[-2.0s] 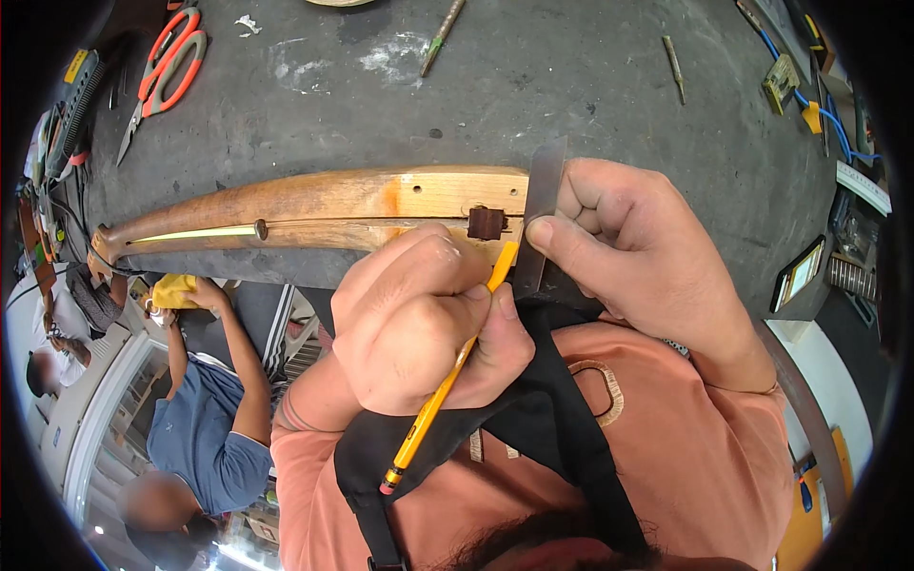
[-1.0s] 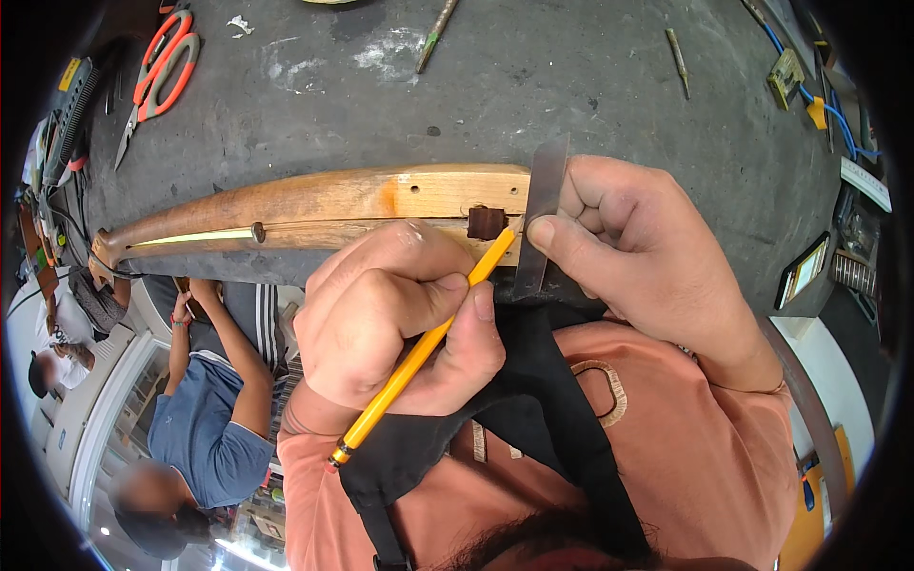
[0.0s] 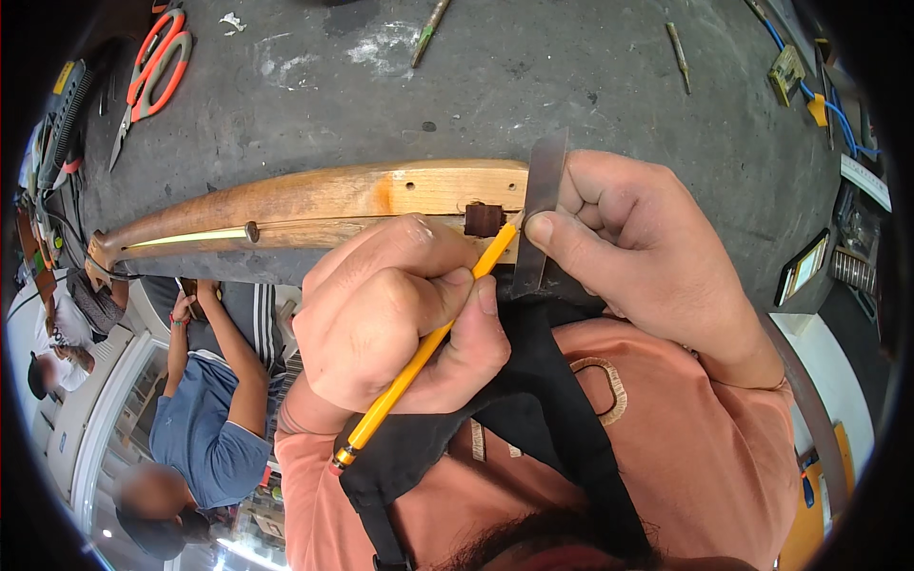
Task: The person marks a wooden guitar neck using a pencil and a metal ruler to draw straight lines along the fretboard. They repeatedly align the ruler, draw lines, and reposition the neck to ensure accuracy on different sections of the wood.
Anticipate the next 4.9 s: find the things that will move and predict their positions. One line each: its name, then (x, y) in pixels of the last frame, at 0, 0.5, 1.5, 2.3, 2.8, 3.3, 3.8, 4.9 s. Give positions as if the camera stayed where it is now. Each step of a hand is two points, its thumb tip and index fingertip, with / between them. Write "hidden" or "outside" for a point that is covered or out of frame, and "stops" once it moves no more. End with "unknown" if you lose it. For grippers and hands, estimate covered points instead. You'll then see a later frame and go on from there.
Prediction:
yellow pencil: (428, 345) (430, 346) (425, 370) (421, 369) (422, 368) (419, 377) (372, 286) (340, 283)
flat metal ruler blade: (540, 211) (541, 210) (544, 210) (542, 212) (541, 211) (540, 209) (548, 206) (524, 247)
left hand: (495, 272)/(446, 295) (499, 270)/(448, 297) (494, 287)/(456, 304) (491, 278)/(454, 299) (496, 277)/(457, 295) (496, 295)/(455, 312) (434, 262)/(376, 219) (424, 230)/(380, 263)
right hand: (538, 225)/(571, 240) (538, 224)/(564, 239) (534, 222)/(580, 241) (537, 221)/(557, 234) (537, 223)/(566, 239) (533, 218)/(561, 236) (544, 211)/(569, 231) (678, 208)/(641, 166)

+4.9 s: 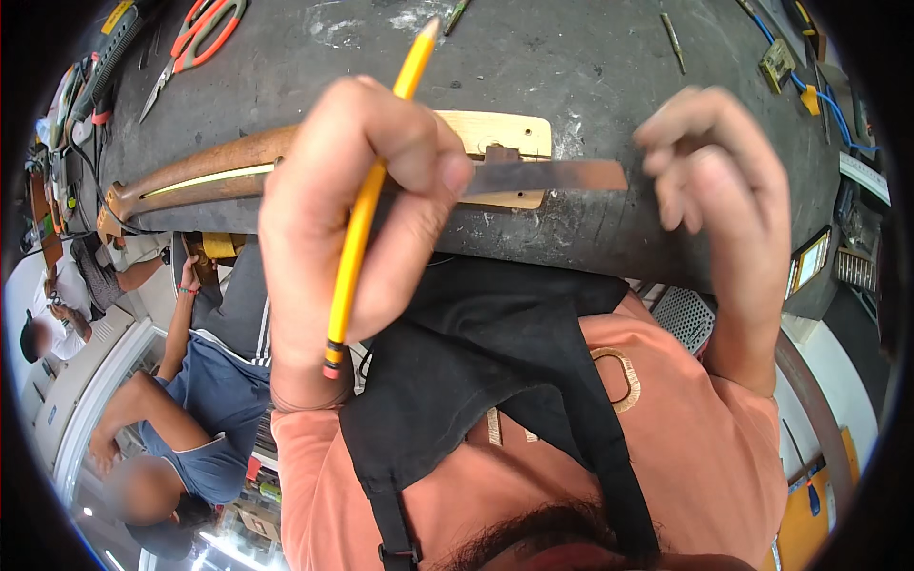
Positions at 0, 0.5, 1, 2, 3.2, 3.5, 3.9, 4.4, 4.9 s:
yellow pencil: (367, 197) (395, 205) (337, 162) (397, 246) (394, 246) (384, 235) (369, 215) stops
flat metal ruler blade: (543, 176) (504, 205) (497, 196) (511, 204) (522, 206) stops
left hand: (450, 164)/(411, 170) (446, 184)/(424, 188) (435, 175)/(394, 137) (508, 196)/(461, 186) (502, 201)/(458, 195) (503, 196)/(456, 188) (502, 192)/(448, 177) (498, 192)/(448, 182) (499, 183)/(455, 171)
right hand: (679, 150)/(646, 129) (556, 205)/(574, 225) (555, 196)/(569, 217) stops

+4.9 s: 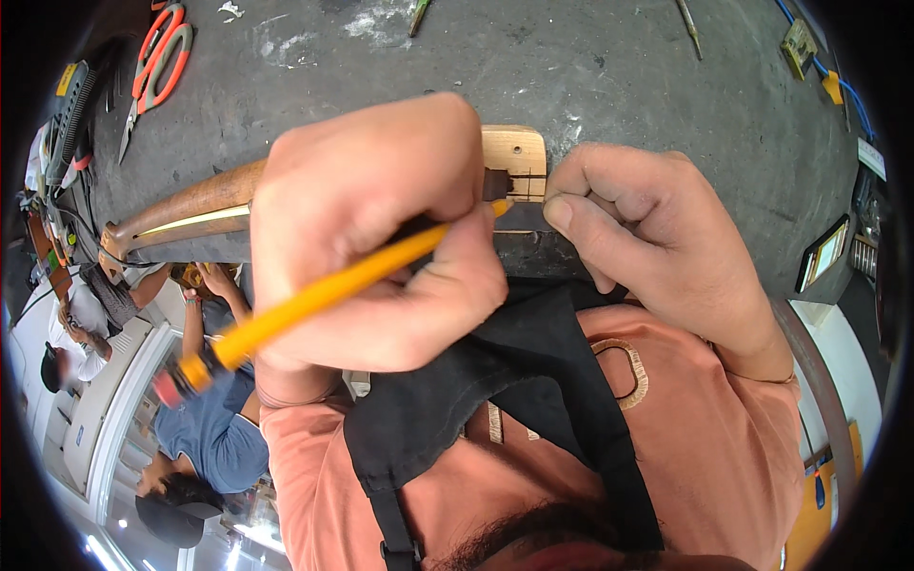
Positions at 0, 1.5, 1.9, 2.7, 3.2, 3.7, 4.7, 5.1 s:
yellow pencil: (340, 284) (335, 254) (349, 265) (335, 258) (336, 256) (57, 314) (199, 262) (223, 225)
flat metal ruler blade: (514, 217) (505, 190) (516, 193) (504, 189) (507, 190) outside outside outside
wooden guitar neck: (243, 194) (243, 194) (243, 194) (243, 194) (243, 194) (243, 194) (243, 194) (220, 228)
green truss rod: (194, 218) (194, 218) (194, 218) (194, 218) (194, 218) (194, 218) (213, 204) (270, 163)
left hand: (478, 221)/(424, 218) (482, 199)/(401, 192) (483, 195)/(424, 199) (468, 198)/(410, 197) (472, 199)/(413, 194) (42, 311)/(52, 251) (241, 207)/(198, 238) (261, 210)/(224, 190)
right hand: (553, 209)/(563, 229) (555, 181)/(565, 205) (554, 179)/(563, 205) (549, 175)/(556, 201) (552, 178)/(556, 202) (667, 27)/(653, 51) (436, 161)/(418, 129) (279, 191)/(262, 174)

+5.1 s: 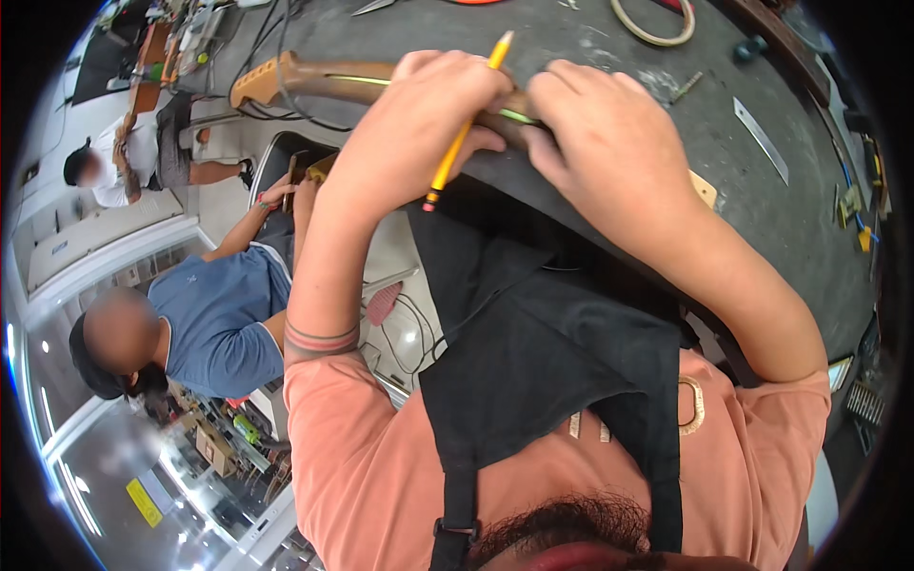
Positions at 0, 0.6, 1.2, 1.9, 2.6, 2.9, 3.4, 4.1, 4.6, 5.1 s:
yellow pencil: (467, 124) (501, 134) (579, 171) (618, 209) (628, 195) (633, 195) (632, 184) (626, 187) stops
wooden guitar neck: (514, 117) (549, 133) (521, 132) stops
green truss rod: (511, 116) (550, 131) (541, 144) (519, 144) (519, 141) (519, 144) (518, 133) (522, 136) (524, 140) (532, 140)
left hand: (500, 139)/(505, 101) (551, 143)/(544, 130) (615, 179)/(599, 180) (629, 231)/(634, 217) (655, 212)/(642, 209) (651, 213)/(636, 207) (651, 201)/(648, 192) (650, 205)/(631, 203) (650, 213)/(625, 208) (646, 219)/(624, 212)
right hand: (542, 134)/(552, 113) (695, 218)/(713, 206) (700, 242)/(711, 214) (702, 243)/(718, 232) (705, 240)/(719, 237) (708, 240)/(720, 241) (711, 232)/(720, 236) (709, 236)/(721, 238) (707, 238)/(719, 238) (712, 237)/(723, 229)

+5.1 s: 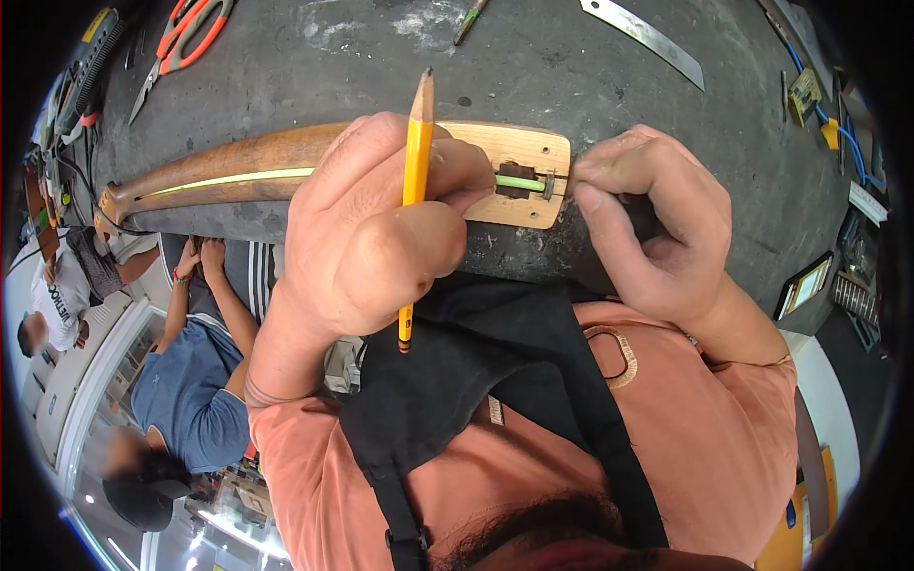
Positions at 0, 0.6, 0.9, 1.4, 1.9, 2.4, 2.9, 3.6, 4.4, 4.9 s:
yellow pencil: (413, 204) (411, 202) (405, 206) (418, 187) (362, 141) (352, 142) outside (288, 148) stops
wooden guitar neck: (307, 157) (307, 157) (307, 157) (307, 157) (307, 157) (307, 157) (307, 157) (223, 114) (283, 78) (287, 77)
green truss rod: (306, 171) (302, 171) (299, 172) (268, 178) (219, 149) (213, 140) (219, 127) (299, 124) (163, 150) (159, 150)
left hand: (469, 209)/(395, 253) (470, 205)/(408, 244) (472, 203)/(422, 241) (453, 186)/(366, 242) (358, 186)/(297, 158) (346, 176)/(289, 165) (269, 24)/outside (109, 189)/(97, 183) (139, 188)/(128, 185) (144, 188)/(134, 170)
right hand: (583, 193)/(594, 184) (593, 184)/(581, 158) (602, 167)/(590, 140) (571, 186)/(574, 167) (532, 148)/(525, 139) (514, 146)/(495, 127) (460, 124)/(429, 116) (587, 142)/(555, 57) (634, 126)/(627, 66) (633, 129)/(626, 71)

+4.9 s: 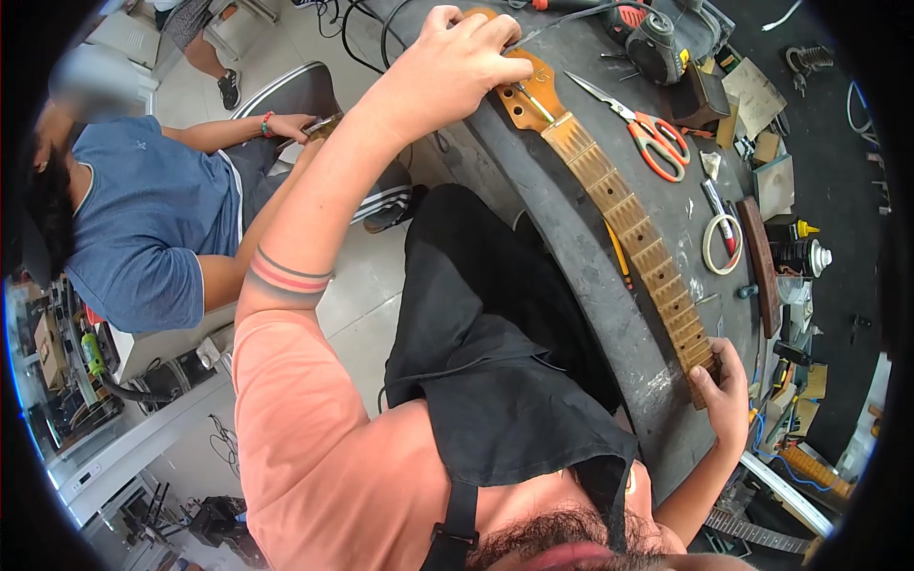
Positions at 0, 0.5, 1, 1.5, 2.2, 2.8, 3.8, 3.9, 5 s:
wooden guitar neck: (624, 214) (624, 216) (624, 216) (624, 222) (621, 225) (608, 229) (619, 250) (623, 258) (623, 239)
green truss rod: (538, 106) (536, 105) (537, 106) (535, 105) (533, 103) (521, 108) (650, 262) (649, 262) (656, 247)
left hand: (487, 84)/(513, 74) (502, 81)/(518, 72) (501, 86)/(518, 76) (493, 78)/(520, 73) (486, 76)/(512, 69) (520, 128)/(544, 107) (482, 110)/(509, 79) (468, 101)/(505, 74) (490, 90)/(516, 72)
right hand: (693, 371)/(703, 349) (692, 372)/(704, 348) (691, 374)/(702, 352) (691, 373)/(703, 350) (691, 372)/(703, 348) (688, 374)/(703, 348) (688, 382)/(713, 362) (685, 381)/(726, 356) (714, 363)/(717, 361)

